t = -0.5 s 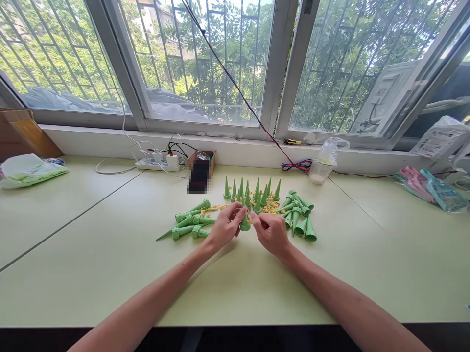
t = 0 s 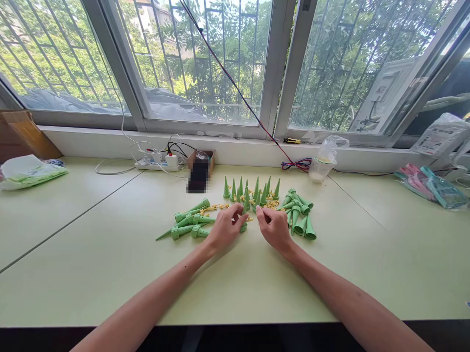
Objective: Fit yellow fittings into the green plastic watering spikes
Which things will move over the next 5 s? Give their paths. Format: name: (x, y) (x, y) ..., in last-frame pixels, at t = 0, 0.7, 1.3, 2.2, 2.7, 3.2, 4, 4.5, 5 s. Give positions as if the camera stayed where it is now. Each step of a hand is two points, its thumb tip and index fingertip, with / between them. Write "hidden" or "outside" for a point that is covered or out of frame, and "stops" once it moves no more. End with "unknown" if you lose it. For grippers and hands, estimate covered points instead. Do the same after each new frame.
left hand: (249, 215)/(244, 219) (247, 223)/(249, 209) (226, 203)/(224, 204) (227, 215)/(223, 219) (233, 209)/(230, 213) (241, 209)/(240, 211) (243, 209)/(241, 212) (227, 195)/(225, 199) (248, 216)/(244, 218)
right hand: (258, 209)/(266, 226) (258, 209)/(259, 217) (260, 206)/(267, 223) (257, 210)/(257, 218) (245, 228)/(246, 223) (243, 228)/(242, 229) (245, 225)/(241, 226) (246, 221)/(245, 224) (254, 211)/(250, 215)

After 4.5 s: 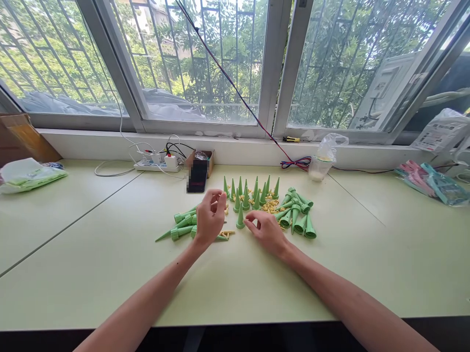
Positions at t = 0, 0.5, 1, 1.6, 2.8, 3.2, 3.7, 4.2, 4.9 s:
left hand: (226, 195)/(225, 199) (247, 215)/(244, 218) (250, 218)/(249, 219) (240, 206)/(234, 211) (246, 212)/(249, 212) (247, 211)/(252, 210) (244, 208)/(250, 207) (244, 208)/(249, 207) (247, 210)/(252, 210)
right hand: (246, 220)/(245, 223) (254, 210)/(250, 214) (249, 214)/(246, 218) (263, 203)/(263, 205) (257, 209)/(255, 210) (256, 209)/(255, 210) (255, 211)/(253, 211) (252, 213)/(249, 214) (245, 222)/(247, 227)

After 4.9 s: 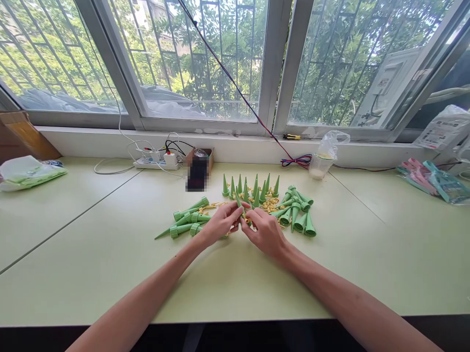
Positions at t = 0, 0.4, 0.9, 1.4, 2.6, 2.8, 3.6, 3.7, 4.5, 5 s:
yellow valve fitting: (246, 221) (249, 224) (250, 226) (249, 225) (241, 209) (241, 210) (246, 215) stops
left hand: (247, 208)/(251, 208) (249, 210)/(252, 215) (251, 211)/(249, 218) (249, 211)/(249, 217) (239, 201)/(233, 209) (239, 202)/(232, 210) (245, 218)/(244, 209) (245, 218)/(243, 207) (245, 220)/(242, 213) (244, 218)/(240, 216)
right hand: (244, 220)/(246, 225) (246, 221)/(248, 231) (246, 222)/(249, 232) (246, 222)/(248, 232) (248, 210)/(252, 217) (253, 207)/(250, 211) (260, 202)/(258, 207) (260, 202)/(258, 208) (258, 204)/(257, 207) (256, 205)/(256, 208)

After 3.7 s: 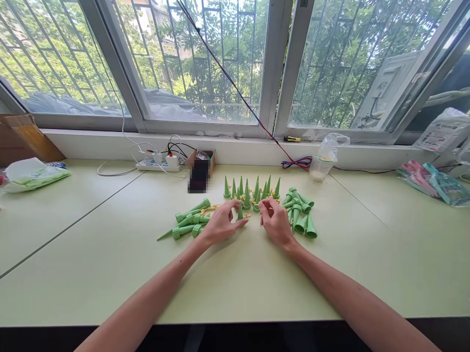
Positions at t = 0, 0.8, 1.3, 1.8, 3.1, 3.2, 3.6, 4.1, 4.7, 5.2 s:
left hand: (247, 220)/(244, 208) (247, 222)/(243, 214) (245, 220)/(241, 218) (243, 209)/(241, 208) (246, 211)/(244, 209) stops
right hand: (261, 204)/(260, 210) (259, 205)/(259, 209) (257, 207)/(257, 210) (254, 209)/(253, 214) (250, 213)/(249, 215) (250, 214)/(249, 216) (249, 215)/(248, 217) (249, 213)/(249, 220) (249, 213)/(249, 221) (247, 216)/(247, 215)

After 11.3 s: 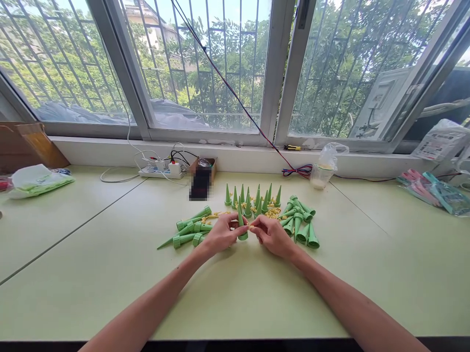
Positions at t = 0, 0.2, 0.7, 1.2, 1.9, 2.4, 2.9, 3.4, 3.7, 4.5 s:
yellow valve fitting: (249, 227) (249, 228) (249, 229) (249, 230) (248, 230) (249, 229) (248, 216) (248, 217) (247, 216) hidden
left hand: (253, 227)/(248, 227) (253, 227)/(249, 228) (252, 230)/(248, 229) (250, 230)/(248, 230) (251, 229)/(248, 230) (252, 229)/(247, 230) (247, 219)/(246, 218) (246, 221)/(247, 218) (244, 219)/(243, 214) (235, 211)/(236, 209)
right hand: (251, 227)/(252, 231) (251, 228)/(254, 233) (251, 228)/(256, 235) (251, 228)/(257, 236) (251, 228)/(259, 237) (251, 227)/(257, 237) (255, 216)/(258, 229) (247, 230)/(256, 241) stops

